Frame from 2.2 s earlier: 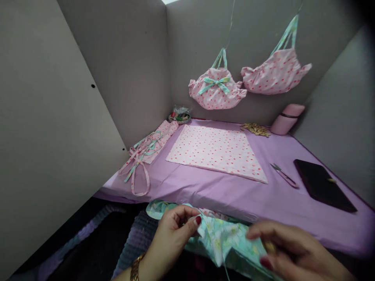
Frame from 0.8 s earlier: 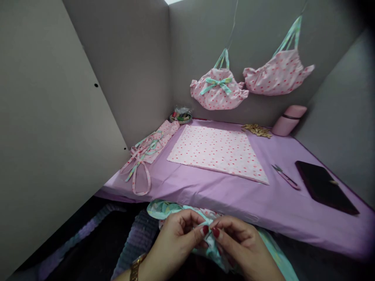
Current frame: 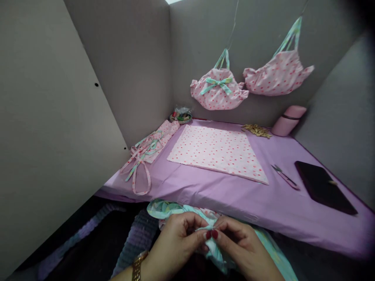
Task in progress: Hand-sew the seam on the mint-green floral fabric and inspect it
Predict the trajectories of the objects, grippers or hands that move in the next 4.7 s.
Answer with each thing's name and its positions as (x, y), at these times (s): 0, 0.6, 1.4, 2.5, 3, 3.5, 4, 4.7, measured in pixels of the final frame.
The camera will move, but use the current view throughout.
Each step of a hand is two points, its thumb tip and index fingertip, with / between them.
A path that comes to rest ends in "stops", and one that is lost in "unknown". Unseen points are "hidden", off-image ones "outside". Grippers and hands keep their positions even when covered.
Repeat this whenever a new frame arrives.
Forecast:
mint-green floral fabric: (216, 244) (215, 242) (211, 239) (214, 241) (225, 232) (224, 232) (223, 239) (216, 244)
sewing needle with white thread: (210, 226) (209, 221) hidden (203, 214) (201, 229) (192, 196) (193, 195) hidden
left hand: (213, 231)/(210, 234) (208, 226)/(209, 233) (208, 231)/(212, 238) (207, 221)/(203, 225) (203, 213)/(199, 218) (191, 198)/(190, 203) (196, 199)/(194, 204) (216, 224)/(210, 230)
right hand: (210, 229)/(212, 244) (218, 232)/(220, 249) (214, 239)/(218, 258) (215, 224)/(212, 233) (205, 238)/(203, 251) (202, 264)/(195, 267) (243, 229)/(234, 224) (213, 215)/(213, 222)

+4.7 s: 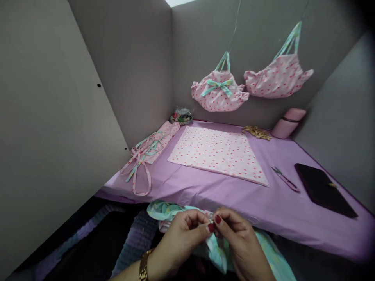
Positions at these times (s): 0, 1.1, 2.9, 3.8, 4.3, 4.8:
mint-green floral fabric: (218, 247) (230, 245) (209, 223) (215, 231) (218, 240) (215, 241)
left hand: (218, 226)/(212, 233) (214, 228)/(211, 232) (223, 239)/(210, 242) (213, 218)/(208, 227) (225, 241)/(217, 227) (212, 238)/(213, 220)
right hand: (214, 217)/(214, 224) (237, 211)/(231, 204) unknown

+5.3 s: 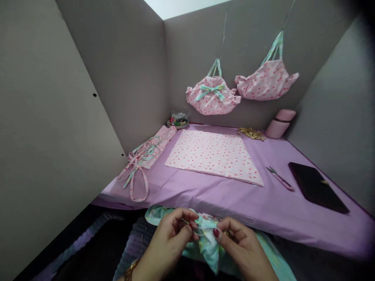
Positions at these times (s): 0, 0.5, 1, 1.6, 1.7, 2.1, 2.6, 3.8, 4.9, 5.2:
sewing needle with white thread: (186, 222) hidden hidden hidden hidden (211, 221) (228, 219) (228, 219) (214, 223) (225, 217)
left hand: (193, 227)/(198, 221) (203, 228)/(203, 237) (198, 230)/(194, 237) (196, 217)/(195, 222) (197, 219)/(196, 224) (200, 228)/(195, 234) (204, 242)/(200, 248) (204, 238)/(199, 244) (204, 230)/(204, 240) (206, 231)/(202, 235)
right hand: (214, 228)/(218, 239) (216, 230)/(219, 242) (222, 223)/(220, 230) (219, 221)/(217, 231) (219, 221)/(215, 234) (224, 217)/(219, 226) (223, 219)/(219, 222) (225, 219)/(221, 223) (214, 222)/(212, 230) (213, 223)/(211, 231)

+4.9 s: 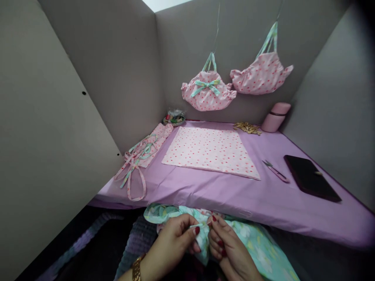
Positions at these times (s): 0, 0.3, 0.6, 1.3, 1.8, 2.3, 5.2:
mint-green floral fabric: (214, 236) (213, 236) (212, 237) (223, 240) (229, 233) (224, 234) (232, 241)
pink thread snips: (277, 172) (277, 172) (277, 172) (277, 172) (275, 171) (274, 170) (259, 203)
sewing needle with white thread: (211, 218) (222, 212) (232, 207) (262, 191) (253, 158) (228, 165) (228, 165)
left hand: (201, 225)/(202, 235) (203, 227)/(199, 230) (202, 221)/(202, 230) (202, 228)/(203, 235) (208, 208)/(201, 217) (205, 205)/(203, 213) (212, 222)/(210, 233)
right hand: (211, 217)/(210, 225) (210, 218)/(209, 226) (209, 220)/(208, 229) (265, 193)/(266, 196) (251, 156)/(247, 160) (272, 170)/(276, 173) (259, 204)/(249, 202)

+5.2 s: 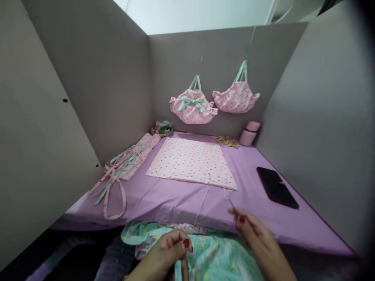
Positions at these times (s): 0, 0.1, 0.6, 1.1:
mint-green floral fabric: (211, 255) (210, 253) (207, 250) (197, 244)
pink thread snips: (236, 213) (252, 185) (261, 192) (261, 192)
sewing needle with white thread: (210, 178) (210, 178) (210, 178) (220, 165)
left hand: (193, 237)/(191, 248) (193, 236)/(189, 247) (186, 235)/(182, 250) (165, 231)/(160, 245)
right hand: (236, 214)/(228, 213) (252, 188)/(250, 187) (225, 175)/(225, 177) (219, 163)/(218, 163)

